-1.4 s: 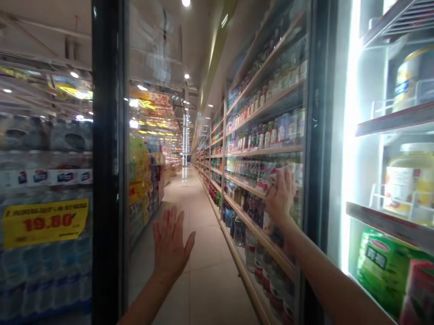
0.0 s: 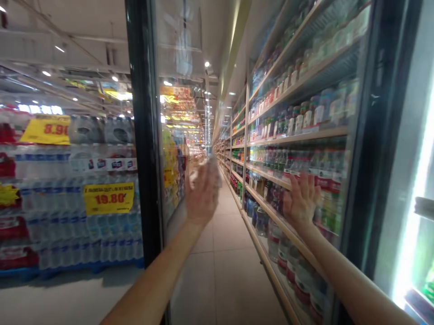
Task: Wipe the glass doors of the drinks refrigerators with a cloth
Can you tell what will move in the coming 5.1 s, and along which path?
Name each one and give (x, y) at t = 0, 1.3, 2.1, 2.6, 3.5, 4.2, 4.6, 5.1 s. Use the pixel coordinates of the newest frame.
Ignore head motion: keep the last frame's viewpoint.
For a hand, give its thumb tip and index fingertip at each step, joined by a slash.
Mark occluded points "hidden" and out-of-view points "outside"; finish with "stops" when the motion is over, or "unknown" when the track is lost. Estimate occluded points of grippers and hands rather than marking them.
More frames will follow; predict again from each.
small white cloth: (212, 167) (200, 183) (224, 191) (228, 159) (283, 179) (336, 215) (315, 203) (282, 176)
left hand: (222, 193)/(223, 177) (199, 200)/(205, 186) (215, 202)/(225, 191) (233, 185)/(240, 171) (274, 189)/(286, 180) (322, 219)/(334, 214) (304, 219)/(315, 213) (273, 186)/(286, 177)
right hand: (285, 192)/(293, 175) (286, 195)/(293, 177) (287, 193)/(292, 176) (284, 194)/(293, 176) (309, 198)/(321, 179) (350, 214)/(366, 196) (345, 208)/(358, 190) (307, 183)/(319, 164)

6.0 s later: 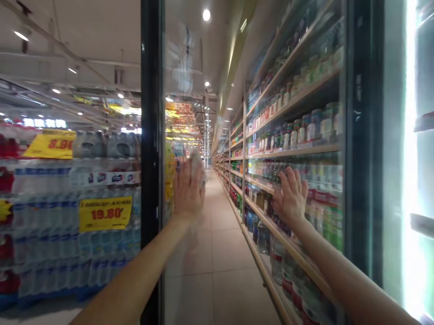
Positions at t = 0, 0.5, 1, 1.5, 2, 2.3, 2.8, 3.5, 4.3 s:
small white cloth: (196, 162) (206, 192) (193, 203) (224, 261) (227, 226) (230, 244) (205, 268) (221, 200) (281, 228)
left hand: (207, 189)/(208, 172) (200, 201)/(205, 186) (193, 234)/(198, 219) (209, 260)/(221, 253) (215, 257)/(226, 247) (212, 274)/(225, 267) (189, 269)/(201, 262) (220, 228)/(226, 216) (269, 237)/(280, 229)
right hand: (275, 190)/(280, 172) (276, 191)/(280, 173) (276, 191)/(280, 173) (276, 191)/(281, 173) (254, 243)/(248, 226) (271, 251)/(263, 234) (267, 260)/(258, 243) (276, 250)/(272, 231) (311, 247)/(312, 227)

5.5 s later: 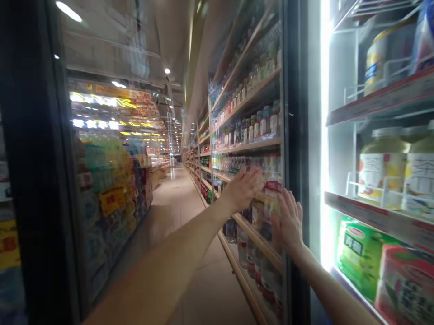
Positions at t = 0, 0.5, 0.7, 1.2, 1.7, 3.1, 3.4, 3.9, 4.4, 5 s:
small white cloth: (261, 174) (234, 148) (221, 161) (153, 138) (128, 146) (181, 137) (188, 138) (208, 156) (220, 168) (195, 225)
left hand: (255, 192)/(263, 184) (224, 173)/(232, 162) (212, 169)/(222, 157) (162, 167)/(167, 149) (127, 163)/(127, 140) (181, 165)/(190, 149) (185, 161)/(192, 146) (197, 170)/(206, 159) (210, 187)/(221, 176) (181, 226)/(196, 218)
right hand: (276, 212)/(280, 194) (263, 199)/(268, 181) (255, 191)/(259, 171) (233, 182)/(236, 162) (221, 180)/(221, 162) (232, 178)/(232, 161) (233, 178)/(233, 162) (237, 177)/(238, 159) (248, 182)/(250, 165) (237, 196)/(236, 178)

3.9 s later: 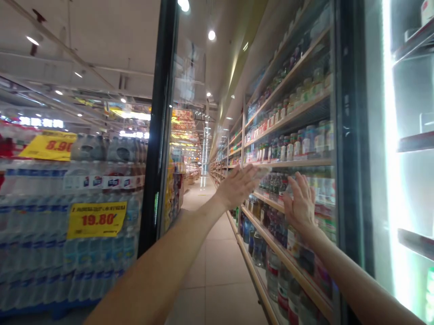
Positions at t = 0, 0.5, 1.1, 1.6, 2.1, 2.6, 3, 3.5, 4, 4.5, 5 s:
small white cloth: (260, 172) (269, 185) (245, 232) (199, 214) (204, 289) (196, 225) (240, 231) (287, 241) (308, 249) (309, 248) (278, 240)
left hand: (250, 184)/(257, 175) (260, 200)/(269, 192) (233, 231)/(246, 226) (193, 239)/(202, 228) (192, 295)/(202, 288) (199, 265)/(187, 240) (180, 279)/(176, 256) (202, 264)/(197, 243) stops
right hand: (285, 195)/(287, 178) (295, 201)/(297, 185) (284, 213)/(284, 195) (256, 223)/(254, 205) (249, 230)/(245, 212) (195, 251)/(188, 234) (234, 256)/(230, 243) (268, 260)/(268, 243) (287, 268)/(290, 250) (291, 267)/(294, 248) (281, 264)/(276, 246)

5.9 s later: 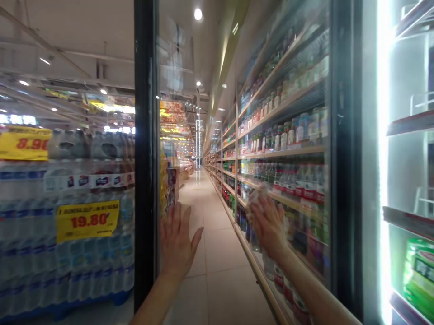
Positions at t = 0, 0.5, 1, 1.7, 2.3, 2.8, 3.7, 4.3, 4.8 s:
small white cloth: (258, 198) (330, 189) (292, 163) (304, 143) (250, 137) (234, 116) (166, 180) (162, 291) (197, 279)
left hand: (198, 226)/(189, 208) (202, 212)/(193, 195) (209, 191)/(201, 176) (212, 175)/(205, 158) (214, 171)/(207, 153) (183, 171)/(176, 151) (136, 206)/(128, 184) (137, 269)/(138, 246) (167, 297)/(169, 273)
right hand: (259, 216)/(254, 204) (308, 203)/(310, 189) (282, 187)/(280, 174) (285, 159)/(285, 145) (258, 151)/(252, 139) (219, 142)/(218, 128) (174, 212)/(160, 204) (184, 301)/(165, 300) (218, 293)/(199, 292)

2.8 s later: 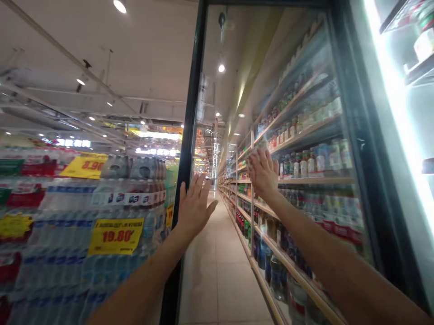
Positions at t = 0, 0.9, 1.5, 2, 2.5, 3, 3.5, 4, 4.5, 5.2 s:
small white cloth: (258, 152) (198, 205) outside (221, 318) (237, 319) (257, 312) (269, 293) (284, 315) (313, 297) (335, 307)
left hand: (214, 199)/(210, 181) (176, 228)/(172, 208) (169, 293)/(172, 268) outside/(195, 304) outside/(203, 311) outside/(219, 302) outside/(224, 299) (236, 322)/(237, 295) (239, 317)/(238, 290) (241, 318)/(238, 290)
right hand: (245, 173)/(244, 161) (203, 237)/(192, 228) outside outside outside outside/(252, 321) outside/(263, 319) outside/(274, 313) outside/(309, 301) outside/(330, 310)

